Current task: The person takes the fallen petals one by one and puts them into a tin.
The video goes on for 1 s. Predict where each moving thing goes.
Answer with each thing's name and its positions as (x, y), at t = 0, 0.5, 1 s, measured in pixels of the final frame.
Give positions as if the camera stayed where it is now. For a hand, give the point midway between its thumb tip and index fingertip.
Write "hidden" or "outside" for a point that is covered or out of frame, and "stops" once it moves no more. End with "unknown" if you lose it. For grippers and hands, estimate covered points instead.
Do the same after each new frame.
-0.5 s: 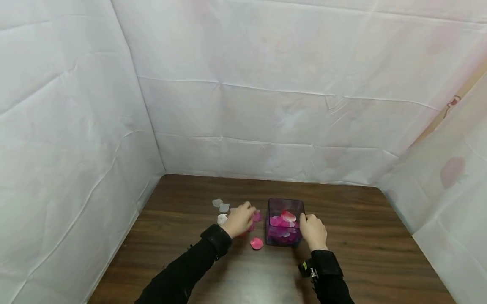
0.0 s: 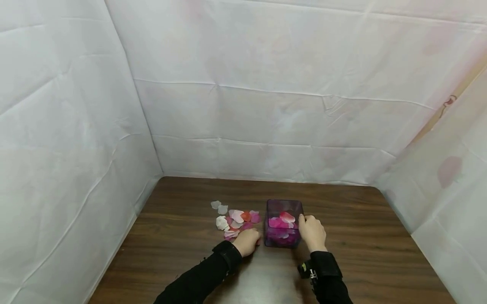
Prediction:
bright pink round petal: (258, 243) (251, 216) (279, 205)
left hand: (254, 246) (255, 220) (281, 209)

